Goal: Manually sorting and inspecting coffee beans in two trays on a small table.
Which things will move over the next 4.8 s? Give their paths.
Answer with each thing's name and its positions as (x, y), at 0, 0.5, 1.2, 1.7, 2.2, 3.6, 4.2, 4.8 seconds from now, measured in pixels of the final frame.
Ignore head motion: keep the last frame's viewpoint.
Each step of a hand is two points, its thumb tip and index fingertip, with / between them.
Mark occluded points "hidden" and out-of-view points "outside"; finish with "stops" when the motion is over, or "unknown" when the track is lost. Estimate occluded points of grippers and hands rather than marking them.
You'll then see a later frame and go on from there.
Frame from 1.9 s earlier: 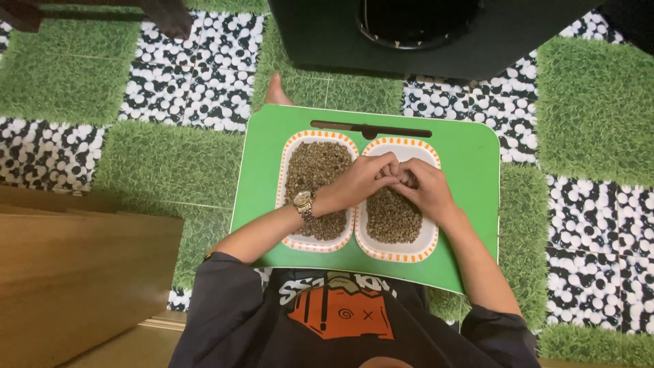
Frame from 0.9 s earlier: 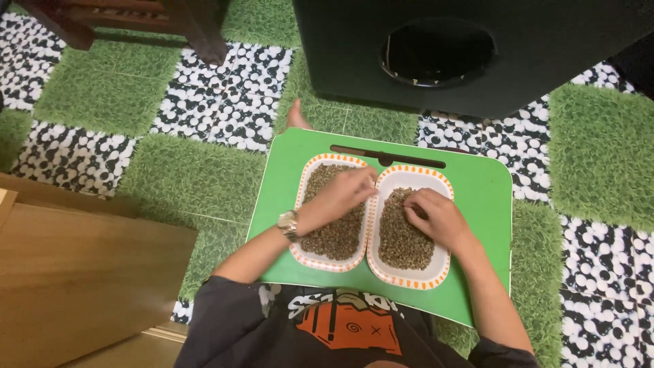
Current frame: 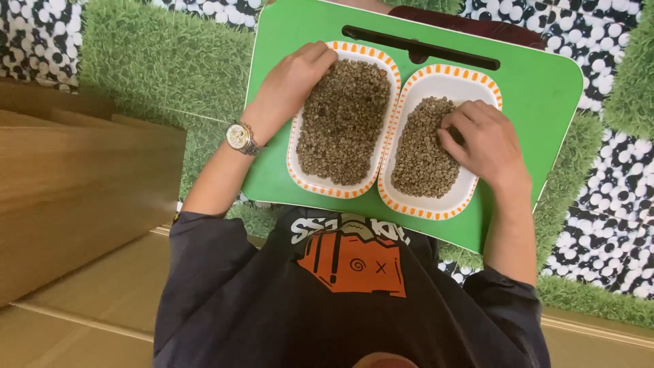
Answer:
left hand: (316, 73)/(329, 63) (326, 69)/(334, 65) (334, 73)/(340, 73) (333, 72)/(346, 73) (360, 90)/(367, 95) (404, 141)/(405, 144) (405, 140)/(413, 144) (399, 141)/(411, 141)
right hand: (445, 130)/(450, 124) (440, 127)/(444, 120) (430, 122)/(435, 120) (434, 122)/(438, 119) (434, 119)/(438, 116) (408, 140)/(411, 136) (418, 138)/(420, 136) (408, 141)/(412, 143)

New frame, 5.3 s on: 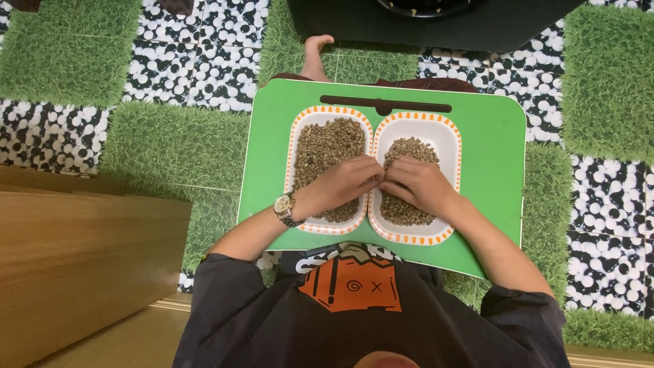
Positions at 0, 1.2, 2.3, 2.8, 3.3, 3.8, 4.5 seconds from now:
left hand: (377, 180)/(379, 179) (379, 177)/(379, 177) (332, 149)/(329, 132) (321, 140)/(324, 134) (323, 143)/(323, 142) (330, 151)/(327, 143) (328, 149)/(326, 146)
right hand: (381, 181)/(388, 182) (385, 180)/(390, 179) (390, 175)/(397, 174) (469, 101)/(468, 87) (463, 103)/(464, 89) (465, 101)/(467, 93) (466, 101)/(459, 96)

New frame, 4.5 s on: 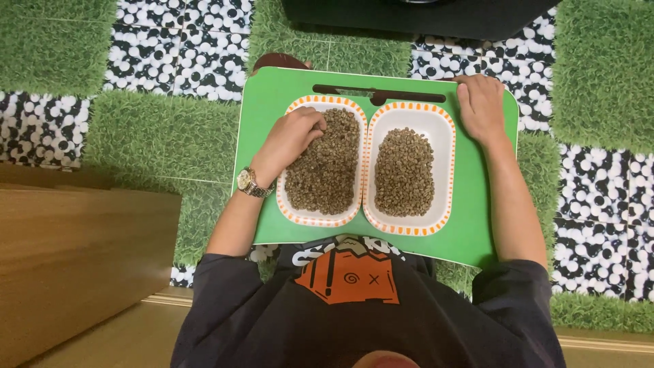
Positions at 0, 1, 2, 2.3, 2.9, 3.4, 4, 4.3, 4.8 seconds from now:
left hand: (320, 134)/(318, 131) (328, 136)/(328, 133) (378, 156)/(387, 157) (377, 156)/(392, 158) (378, 156)/(393, 156) (367, 150)/(393, 153) (374, 160)/(389, 165) (379, 162)/(386, 165) (331, 133)/(330, 129)
right hand: (460, 85)/(454, 79) (456, 90)/(461, 76) (376, 161)/(375, 157) (379, 159)/(378, 150) (381, 154)/(387, 140) (383, 156)/(386, 137) (382, 161)/(385, 140) (380, 164)/(384, 140) (378, 172)/(384, 147)

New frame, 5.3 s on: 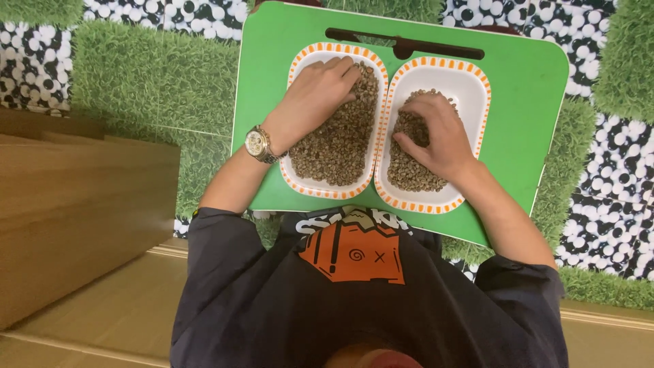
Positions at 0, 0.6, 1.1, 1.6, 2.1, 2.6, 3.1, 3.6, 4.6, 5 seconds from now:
small brown coffee bean: hidden hidden hidden hidden hidden (391, 118) (400, 129) (397, 133) (401, 145) (406, 149)
left hand: (349, 95)/(349, 79) (348, 88)/(354, 77) (344, 87)/(359, 84) (341, 89)/(358, 88) (339, 88)/(351, 86) (375, 115)/(389, 114) (389, 126)/(396, 125) (379, 127)/(398, 130) (394, 142)/(395, 150) (399, 145)/(402, 151)
right hand: (397, 135)/(405, 108) (397, 132)/(403, 106) (397, 134)/(401, 111) (397, 135)/(400, 113) (396, 134)/(399, 114) (402, 128)/(403, 114) (403, 130)/(401, 129) (396, 137)/(401, 132) (395, 141)/(397, 137) (391, 150)/(396, 146)

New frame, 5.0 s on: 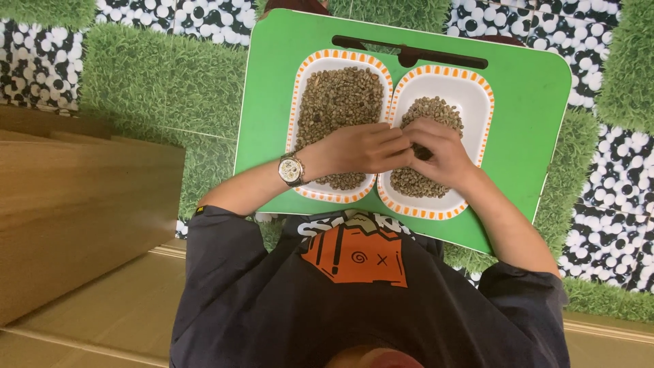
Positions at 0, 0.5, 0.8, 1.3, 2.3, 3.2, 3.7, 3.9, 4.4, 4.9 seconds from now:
left hand: (405, 144)/(407, 150) (350, 78)/(347, 71) (353, 86)/(348, 72) (345, 75)/(349, 70) (337, 71)/(351, 70) (392, 127)/(405, 122) (395, 130)/(405, 129) (395, 131)/(402, 131) (398, 130)/(410, 125) (395, 129)/(408, 127)
right hand: (397, 149)/(401, 145) (408, 142)/(401, 138) (407, 144)/(401, 141) (406, 136)/(403, 133) (406, 128)/(404, 131) (404, 127)/(404, 126) (403, 129)/(407, 126) stops

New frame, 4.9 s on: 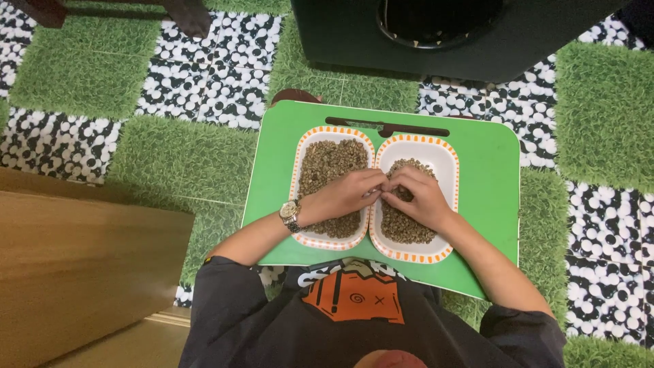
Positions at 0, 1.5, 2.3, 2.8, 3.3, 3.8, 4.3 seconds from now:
left hand: (377, 191)/(387, 189) (379, 189)/(382, 187) (337, 163)/(332, 153) (332, 161)/(331, 154) (324, 154)/(328, 156) (330, 156)/(331, 152) (342, 158)/(336, 154)
right hand: (383, 190)/(388, 188) (389, 187)/(389, 187) (414, 190)/(413, 188) (411, 195)/(409, 193) (405, 194)/(408, 196) (402, 193)/(404, 191) (401, 192)/(404, 190)

